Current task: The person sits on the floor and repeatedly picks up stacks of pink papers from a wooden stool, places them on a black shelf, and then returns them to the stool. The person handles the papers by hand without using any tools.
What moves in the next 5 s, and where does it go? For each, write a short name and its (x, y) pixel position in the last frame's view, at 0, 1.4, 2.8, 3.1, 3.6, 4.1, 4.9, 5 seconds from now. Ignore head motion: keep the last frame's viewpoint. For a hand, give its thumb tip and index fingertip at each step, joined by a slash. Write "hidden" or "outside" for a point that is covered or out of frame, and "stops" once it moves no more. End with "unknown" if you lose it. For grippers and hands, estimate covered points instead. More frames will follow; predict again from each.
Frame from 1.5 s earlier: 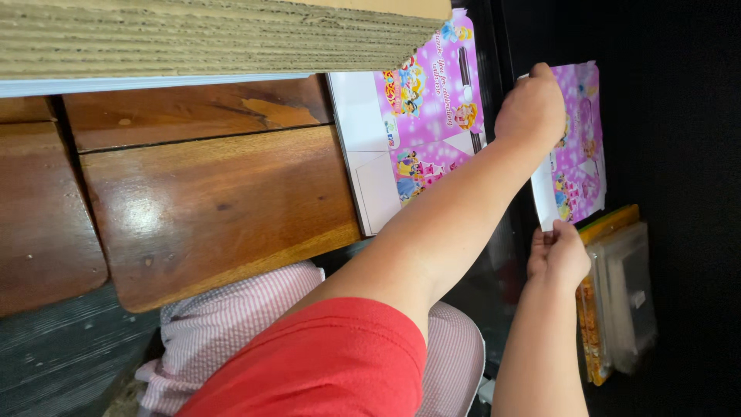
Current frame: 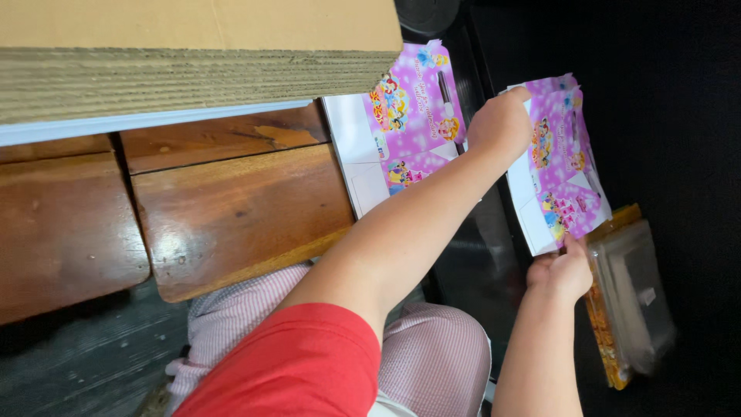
pink princess flat box stack: (558, 162) (417, 131) (416, 132) (419, 136) stops
left hand: (520, 116)/(527, 99) (352, 117)/(338, 76) (343, 122)/(344, 94) (361, 121)/(369, 111) (400, 152)/(389, 122) stops
right hand: (572, 234)/(581, 229) (436, 206)/(466, 200) (425, 216)/(437, 201) (429, 222)/(441, 205) stops

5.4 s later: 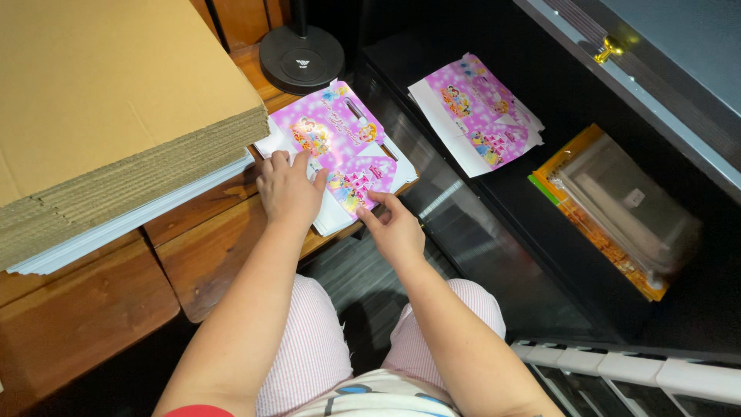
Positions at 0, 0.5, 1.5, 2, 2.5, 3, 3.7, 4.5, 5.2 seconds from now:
pink princess flat box stack: (476, 115) (476, 115) (476, 115) (476, 115) (473, 115) (468, 119) (465, 127) (448, 122) (352, 144)
left hand: (325, 172)/(307, 156) (325, 168)/(310, 159) (404, 141)/(398, 133) (428, 110)/(419, 100) (423, 100)/(407, 96) (409, 106)/(401, 95) (410, 110)/(398, 91) (378, 97)/(370, 83) (300, 146)/(286, 137)
right hand: (361, 212)/(370, 198) (363, 211)/(369, 197) (465, 177)/(467, 176) (483, 175)/(507, 179) (487, 175)/(507, 176) (483, 176)/(503, 175) (491, 177)/(493, 180) (470, 179)/(478, 170) (373, 197)/(386, 187)

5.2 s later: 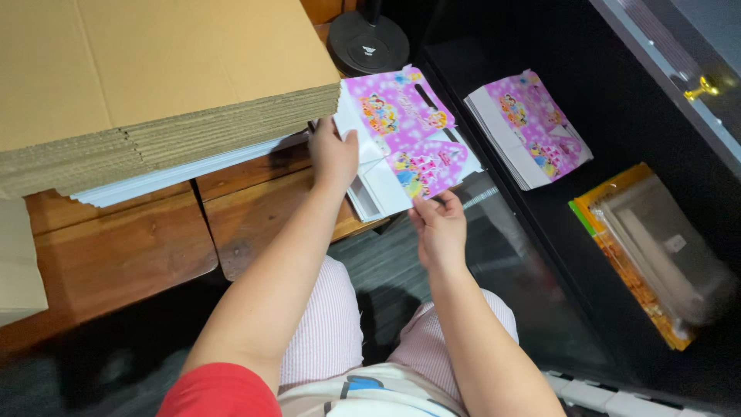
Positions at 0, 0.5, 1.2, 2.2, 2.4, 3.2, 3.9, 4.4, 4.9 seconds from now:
pink princess flat box stack: (403, 139) (390, 142) (389, 142) (384, 139) stops
left hand: (353, 132)/(341, 120) (345, 137)/(320, 110) (347, 144)/(331, 119) (405, 205)/(355, 147) (405, 206)/(356, 146) (400, 203)/(352, 147) (407, 202)/(361, 144) (411, 197)/(362, 145) (466, 136)/(456, 120)
right hand: (419, 196)/(433, 189) (403, 199)/(450, 185) (406, 201)/(448, 185) (412, 211)/(420, 194) (415, 219)/(424, 198) (409, 246)/(422, 197) (408, 243)/(424, 194) (423, 232)/(425, 192) (502, 199)/(511, 187)

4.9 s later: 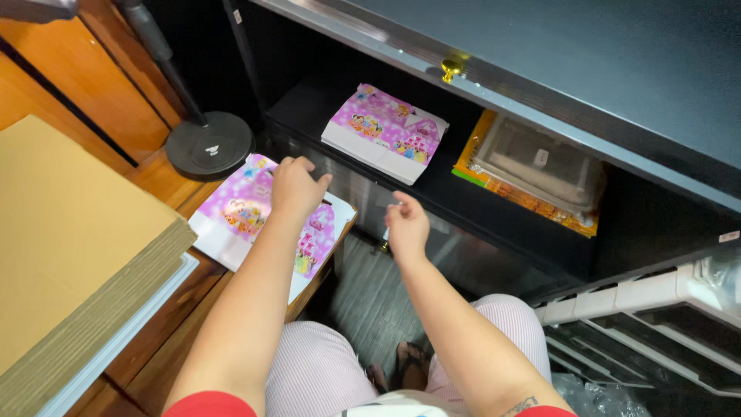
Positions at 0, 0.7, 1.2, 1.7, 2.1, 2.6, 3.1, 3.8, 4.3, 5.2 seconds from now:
pink princess flat box stack: (386, 132) (387, 130) (387, 131) (384, 135) (386, 137) (388, 143) (394, 135) (319, 173) (278, 213) (273, 228)
left hand: (327, 179)/(312, 170) (342, 148)/(320, 135) (336, 147)/(324, 139) (328, 148)/(320, 139) (331, 139)/(328, 133) (335, 129)/(333, 122) (332, 127)/(327, 119) (247, 160)/(238, 149) (237, 235)/(204, 224) (243, 256)/(205, 245)
right hand: (391, 207)/(393, 194) (409, 186)/(423, 177) (407, 186)/(419, 178) (424, 186)/(434, 185) (420, 185)/(431, 176) (434, 177)/(443, 172) (437, 172)/(447, 166) (363, 218)/(375, 208) (323, 256)/(336, 243) (320, 259)/(324, 262)

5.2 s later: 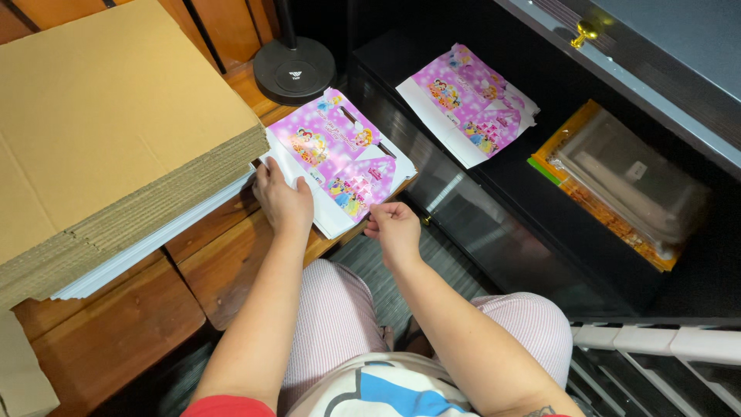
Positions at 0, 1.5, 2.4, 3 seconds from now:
left hand: (301, 183)/(270, 162) (301, 182)/(278, 166) (301, 183)/(278, 167) (331, 169)/(305, 148)
right hand: (373, 206)/(375, 210) (370, 206)/(372, 211) (369, 207)/(371, 210) (391, 200)/(390, 203)

